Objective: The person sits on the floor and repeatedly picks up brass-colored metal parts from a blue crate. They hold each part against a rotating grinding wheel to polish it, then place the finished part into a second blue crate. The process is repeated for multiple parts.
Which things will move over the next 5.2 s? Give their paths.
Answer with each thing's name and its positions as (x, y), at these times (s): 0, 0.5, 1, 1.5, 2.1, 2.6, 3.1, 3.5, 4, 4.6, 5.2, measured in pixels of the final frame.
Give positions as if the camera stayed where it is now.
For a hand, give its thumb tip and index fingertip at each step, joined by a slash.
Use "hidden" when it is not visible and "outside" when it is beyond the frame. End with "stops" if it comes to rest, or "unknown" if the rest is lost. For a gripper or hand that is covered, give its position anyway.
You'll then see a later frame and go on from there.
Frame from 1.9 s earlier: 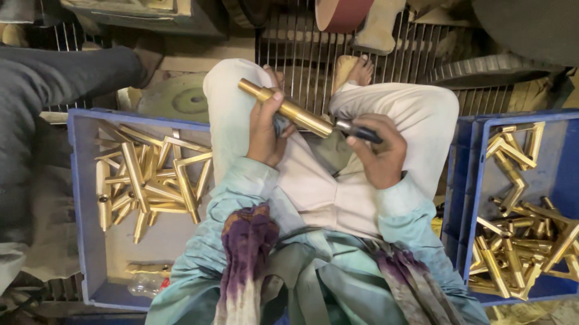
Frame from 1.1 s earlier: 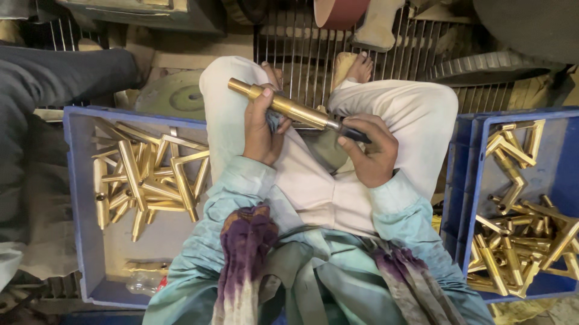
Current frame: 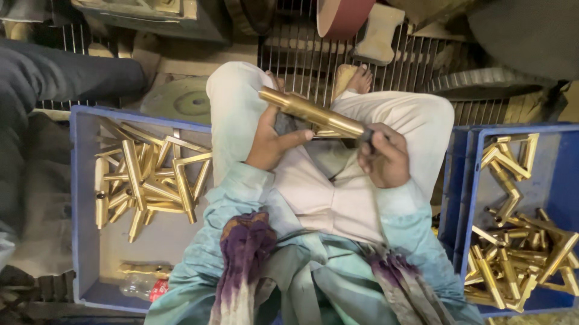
L-shaped brass faucet part: (313, 114) (334, 137) (323, 125) (314, 56) (312, 52) (306, 57) (307, 39) (311, 51) (316, 50) (313, 51) (313, 54)
black-handled holder tool: (369, 136) (403, 158) (395, 132) (371, 59) (368, 55) (361, 57) (367, 42) (364, 56) (379, 56) (375, 56) (364, 58)
small gray-blue cloth pad: (288, 125) (283, 134) (261, 125) (269, 66) (268, 62) (263, 65) (260, 54) (265, 58) (270, 63) stops
left hand: (306, 132)/(297, 95) (278, 111)/(291, 107) (272, 110)/(272, 111) (273, 37)/(270, 47) (267, 37)/(265, 44) (264, 41)/(263, 47) (259, 22)/(258, 31) (266, 30)/(261, 40) (266, 27)/(273, 39) (266, 27)/(271, 44) (271, 31)/(270, 42)
right hand: (379, 132)/(366, 129) (410, 158)/(394, 152) (391, 138)/(393, 123) (370, 63)/(375, 50) (366, 57)/(370, 47) (362, 47)/(359, 61) (366, 49)/(368, 36) (364, 49)/(363, 49) (376, 54)/(376, 50) (372, 58)/(375, 51) (370, 47)/(366, 54)

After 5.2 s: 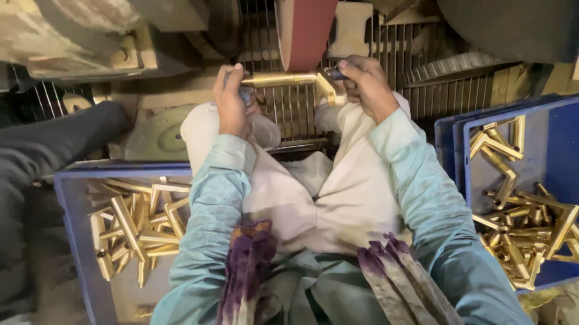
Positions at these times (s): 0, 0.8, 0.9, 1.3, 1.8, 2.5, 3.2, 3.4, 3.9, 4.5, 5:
L-shaped brass faucet part: (285, 79) (282, 79) (281, 77) (279, 73) (275, 76) (314, 66) (307, 63) (307, 70) (304, 67) (300, 70) (295, 74)
black-handled holder tool: (337, 74) (334, 73) (332, 71) (341, 67) (329, 69) (374, 67) (362, 58) (358, 65) (369, 63) (360, 63) (349, 67)
small gray-blue cloth pad: (246, 95) (240, 95) (240, 94) (234, 90) (236, 93) (268, 81) (263, 76) (265, 82) (257, 84) (255, 86) (252, 88)
left hand: (239, 65)/(240, 75) (234, 66)/(233, 76) (233, 66)/(232, 76) (228, 62)/(228, 73) (229, 63)/(229, 76) (253, 57)/(258, 69) (248, 54)/(254, 64) (249, 57)/(254, 68) (242, 57)/(248, 67) (241, 60)/(246, 69) (237, 64)/(245, 72)
right hand: (342, 62)/(339, 70) (340, 64)/(336, 68) (338, 59)/(335, 68) (340, 68)/(338, 59) (337, 59)/(334, 69) (366, 73)/(373, 60) (362, 45)/(368, 59) (360, 51)/(363, 60) (364, 68)/(367, 57) (359, 57)/(359, 58) (353, 57)/(352, 63)

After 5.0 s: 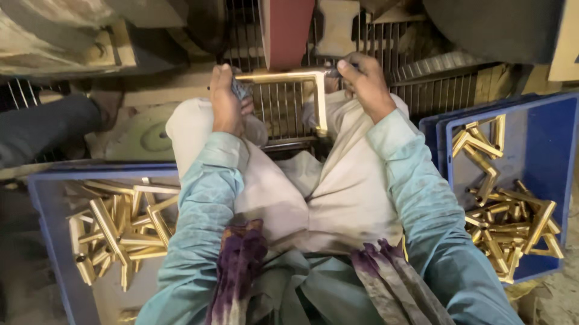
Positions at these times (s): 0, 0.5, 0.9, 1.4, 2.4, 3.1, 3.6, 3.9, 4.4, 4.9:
L-shaped brass faucet part: (283, 77) (280, 69) (283, 81) (290, 104) (169, 249) (155, 219) stops
black-handled holder tool: (337, 71) (347, 67) (336, 74) (349, 114) hidden (322, 160) (320, 168) (348, 168) (507, 157) hidden
small gray-blue cloth pad: (240, 89) (235, 86) (238, 95) (231, 108) (91, 311) (136, 267) (162, 234) (253, 168) (272, 155) (278, 156)
left hand: (225, 65)/(233, 73) (218, 59)/(229, 66) (224, 72)/(232, 79) (233, 83)/(234, 91) (47, 290)/(52, 284) (144, 250)/(134, 257) (179, 218)/(168, 220) (270, 166)/(260, 158) (289, 156)/(283, 149) (296, 156)/(290, 149)
right hand: (340, 62)/(339, 68) (343, 67)/(345, 57) (338, 68)/(337, 72) (348, 112)/(346, 107) (348, 203)/(340, 186) (330, 164)/(321, 161) (316, 180)/(317, 159) (331, 170)/(336, 165) (491, 147)/(493, 148) (503, 147)/(498, 153)

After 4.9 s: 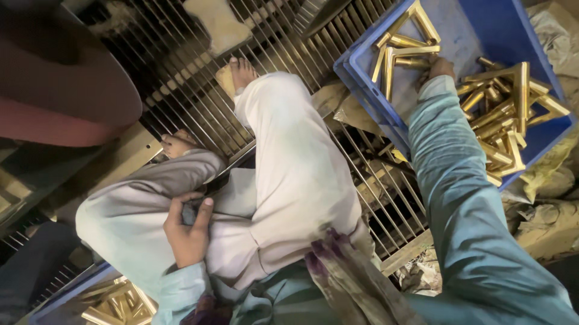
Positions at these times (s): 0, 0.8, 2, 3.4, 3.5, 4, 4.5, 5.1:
L-shaped brass faucet part: hidden (461, 95) (85, 284) (120, 307) (122, 315) outside (11, 285) (40, 178)
black-handled holder tool: hidden hidden (253, 176) (265, 172) (280, 171) (266, 188) (187, 144) (166, 105)
small gray-blue cloth pad: (190, 212) (193, 205) (164, 227) (152, 262) (133, 264) (125, 261) (99, 228) (94, 175)
left hand: (209, 201)/(200, 197) (203, 197)/(199, 192) (140, 215)/(146, 204) (182, 259)/(151, 229) (169, 272)/(135, 235) (135, 248)/(139, 237) (74, 207)/(82, 208) (68, 156)/(72, 159)
right hand: (436, 50)/(434, 60) (506, 89)/(482, 98) (250, 191)/(249, 170) (268, 165)/(256, 168) (281, 162)/(268, 167) (260, 195)/(255, 180) (187, 152)/(183, 138) (166, 111)/(163, 99)

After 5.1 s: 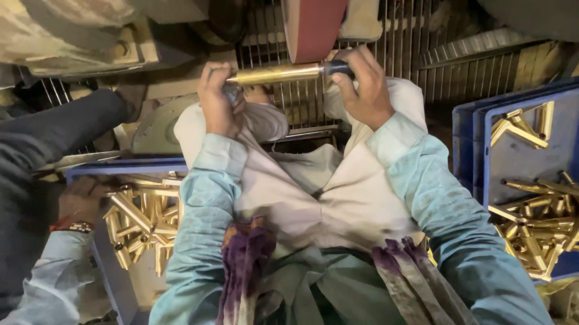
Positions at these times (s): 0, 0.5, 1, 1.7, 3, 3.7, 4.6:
black-handled holder tool: (338, 68) (333, 66) (330, 62) (329, 59) (336, 61) (340, 62) (330, 60)
left hand: (226, 65)/(225, 70) (225, 65)/(225, 73) (225, 62)/(225, 69) (224, 57)/(225, 65) (225, 56)/(230, 70) (212, 57)/(225, 68) (206, 59)/(228, 66)
right hand: (335, 73)/(339, 61) (337, 58)/(337, 61) (333, 50)/(333, 56) (336, 48)/(332, 55) (341, 47)/(340, 60) (337, 68)/(340, 56) (338, 49)/(334, 55)

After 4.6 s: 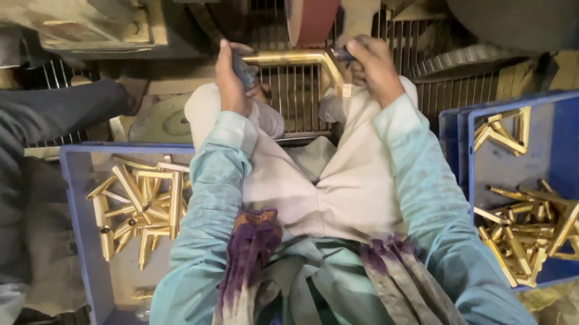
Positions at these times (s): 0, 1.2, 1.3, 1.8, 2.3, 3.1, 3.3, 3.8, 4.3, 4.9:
L-shaped brass faucet part: (289, 59) (320, 57) (321, 57) (316, 55) (316, 57) (309, 52) (307, 60) (302, 50) (296, 59) (294, 120)
black-handled holder tool: (342, 54) (382, 55) (378, 55) (375, 52) (374, 54) (372, 50) (361, 57) (368, 50) (351, 53) (352, 155)
small gray-blue cloth pad: (242, 70) (273, 67) (275, 67) (270, 66) (268, 68) (258, 66) (261, 70) (253, 64) (254, 71) (233, 93)
left hand: (224, 43)/(244, 52) (262, 44)/(266, 54) (262, 44)/(266, 54) (255, 41)/(261, 52) (255, 44)/(260, 53) (246, 41)/(252, 51) (248, 46)/(253, 55) (237, 38)/(247, 46) (241, 49)/(249, 58) (248, 77)/(242, 77)
right hand: (351, 44)/(345, 51) (376, 52)/(377, 54) (377, 46)/(379, 56) (370, 50)/(368, 47) (370, 48)/(369, 51) (367, 57)/(368, 45) (365, 47)/(362, 54) (364, 53)/(365, 40) (358, 48)/(356, 55) (342, 159)/(346, 142)

